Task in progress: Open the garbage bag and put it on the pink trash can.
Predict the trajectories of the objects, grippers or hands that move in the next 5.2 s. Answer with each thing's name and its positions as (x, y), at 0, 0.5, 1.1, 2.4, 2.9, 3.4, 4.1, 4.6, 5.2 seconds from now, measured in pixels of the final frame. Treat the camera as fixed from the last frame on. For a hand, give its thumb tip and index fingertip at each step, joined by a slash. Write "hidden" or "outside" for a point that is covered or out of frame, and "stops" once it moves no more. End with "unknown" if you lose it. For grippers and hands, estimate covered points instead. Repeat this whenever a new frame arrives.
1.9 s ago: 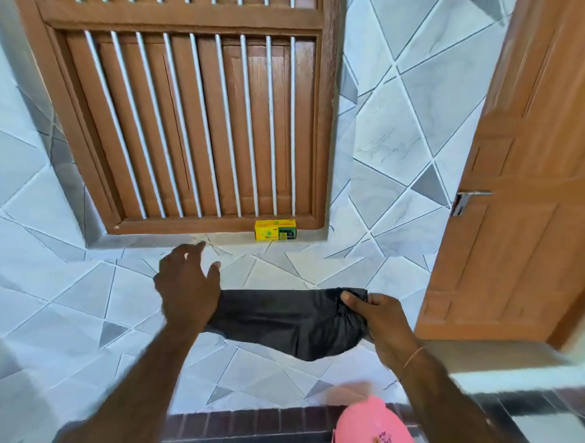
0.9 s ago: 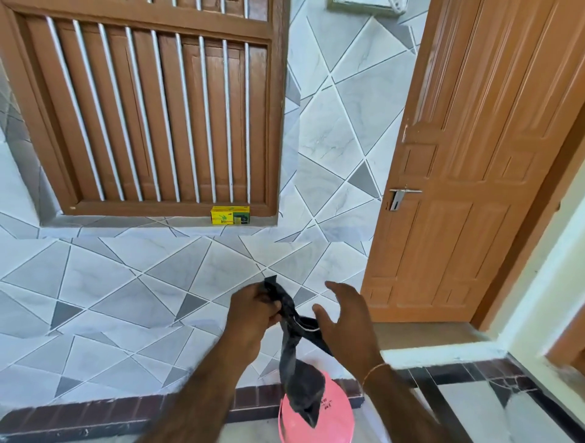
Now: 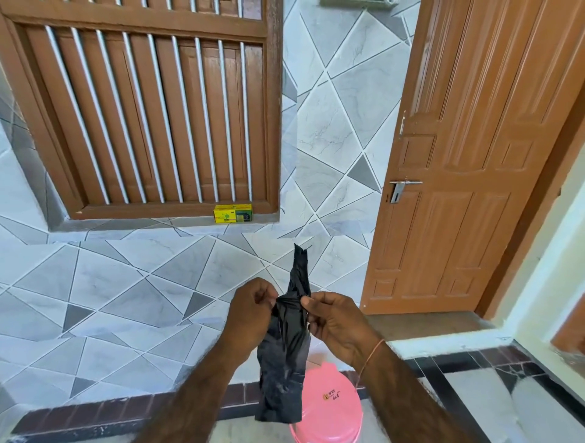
black garbage bag: (284, 343) (303, 371) (302, 337) (273, 321) (284, 325) (326, 324) (301, 349) (302, 337) (324, 304)
left hand: (268, 303)/(276, 301) (292, 312)/(295, 297) (287, 307)/(283, 305) (240, 297)/(258, 281) (274, 296)/(271, 287) (245, 297)/(260, 300) (228, 348)/(242, 323) (216, 368)/(235, 340) (272, 284)/(279, 256)
right hand: (298, 302)/(301, 303) (298, 312)/(298, 300) (318, 298)/(314, 301) (299, 308)/(302, 304) (312, 283)/(306, 252) (412, 305)/(415, 286) (366, 341)/(370, 339) (368, 355)/(374, 355) (378, 300)/(397, 277)

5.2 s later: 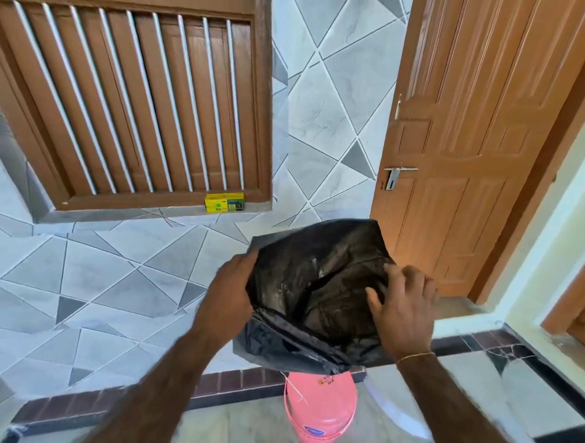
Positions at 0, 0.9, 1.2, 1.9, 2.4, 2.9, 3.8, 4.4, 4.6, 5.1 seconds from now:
black garbage bag: (315, 294) (330, 345) (339, 350) (324, 262) (317, 325) (307, 313) (306, 310) (287, 319) (283, 336) (295, 355)
left hand: (262, 275)/(269, 246) (258, 357)/(261, 337) (273, 323)/(272, 328) (267, 294)/(270, 272) (258, 321)/(261, 296) (252, 317)/(246, 289) (251, 322)/(261, 282) (238, 331)/(244, 331) (231, 343)/(234, 345) (242, 338)/(250, 339)
right hand: (371, 290)/(391, 266) (392, 328)/(383, 324) (388, 322)/(382, 307) (391, 297)/(385, 275) (383, 318)/(381, 293) (365, 312)/(366, 284) (354, 312)/(361, 291) (334, 341)/(329, 339) (333, 353)/(326, 356) (353, 340)/(348, 340)

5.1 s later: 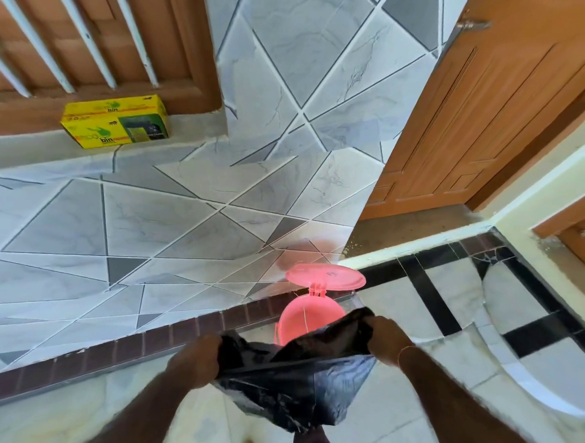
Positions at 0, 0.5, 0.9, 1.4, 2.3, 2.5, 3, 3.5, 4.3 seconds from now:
black garbage bag: (294, 373) (322, 319) (325, 312) (327, 321) (320, 313) (322, 314) (317, 330) (317, 331) (310, 315)
left hand: (211, 361)/(223, 351) (244, 330)/(255, 295) (254, 337)/(265, 306) (275, 348)/(277, 323) (272, 322)/(276, 293) (273, 327)/(278, 301) (275, 341)/(276, 315) (278, 343)/(279, 318) (278, 320)/(281, 302)
right hand: (374, 339)/(364, 330) (400, 317)/(407, 289) (390, 327)/(394, 294) (382, 342)/(384, 308) (367, 327)/(369, 301) (364, 327)/(369, 302) (362, 338)/(362, 326) (348, 333)/(345, 328) (330, 307)/(336, 293)

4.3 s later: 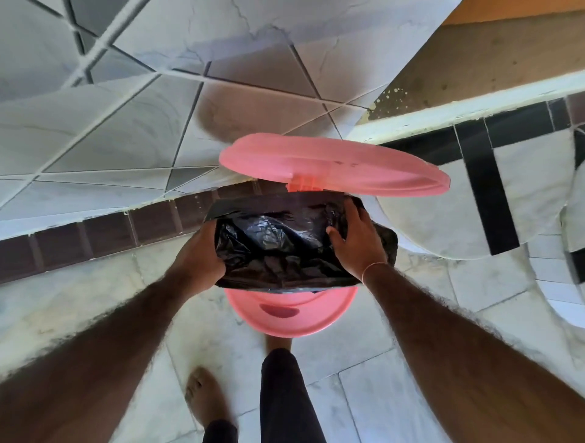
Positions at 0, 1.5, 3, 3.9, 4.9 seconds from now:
black garbage bag: (288, 243) (298, 269) (315, 256) (306, 257) (299, 248)
left hand: (218, 256)/(226, 216) (258, 309)/(260, 304) (263, 237)/(275, 225) (243, 209)/(263, 203) (226, 219)/(240, 210)
right hand: (330, 228)/(345, 199) (360, 266)/(363, 241) (362, 222)/(366, 229) (360, 215)/(362, 225) (365, 216)/(362, 211)

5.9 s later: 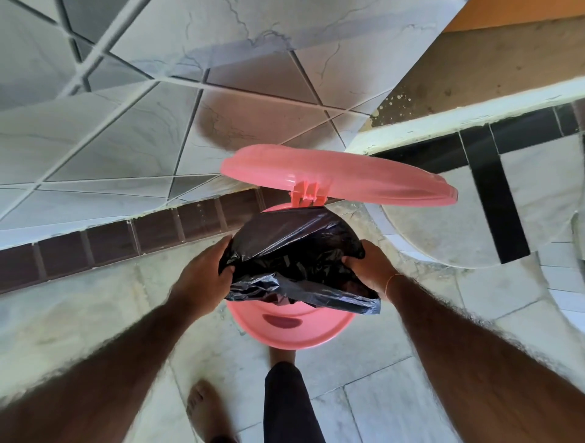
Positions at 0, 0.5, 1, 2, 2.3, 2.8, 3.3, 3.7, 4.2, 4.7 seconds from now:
black garbage bag: (297, 258) (293, 256) (280, 263) (279, 284) (298, 280) (296, 281) (293, 275) (292, 272) (292, 262) (294, 263)
left hand: (229, 267)/(231, 235) (265, 284)/(274, 266) (245, 323)/(252, 324) (269, 363)/(261, 365) (269, 367)/(273, 353) (245, 323)/(240, 333) (225, 289)/(225, 280) (214, 256)/(226, 267) (222, 233)/(224, 249) (255, 224)/(252, 213)
right hand: (342, 258)/(347, 255) (327, 246)/(315, 220) (306, 246)/(299, 208) (306, 242)/(302, 210) (345, 296)/(382, 298) (357, 329)/(351, 318) (370, 294)/(365, 302) (376, 263)/(367, 274) (367, 241)/(366, 252) (352, 227)/(356, 212)

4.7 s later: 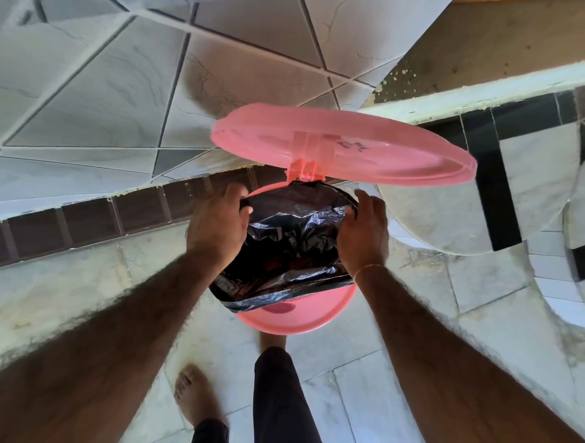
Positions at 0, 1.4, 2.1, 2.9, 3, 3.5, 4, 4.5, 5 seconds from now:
black garbage bag: (288, 247) (288, 243) (287, 257) stops
left hand: (247, 204)/(244, 193) (231, 275)/(227, 236) (233, 312)/(210, 264) (239, 327)/(238, 306) (235, 330)/(236, 307) (232, 335)/(241, 307) (229, 339)/(235, 304) (224, 321)/(223, 290) (187, 258)/(196, 259)
right hand: (350, 210)/(355, 194) (340, 273)/(352, 258) (328, 316)/(351, 255) (339, 322)/(360, 259) (342, 313)/(362, 261) (339, 313)/(365, 265) (346, 334)/(348, 322) (336, 341)/(322, 315) (382, 284)/(374, 283)

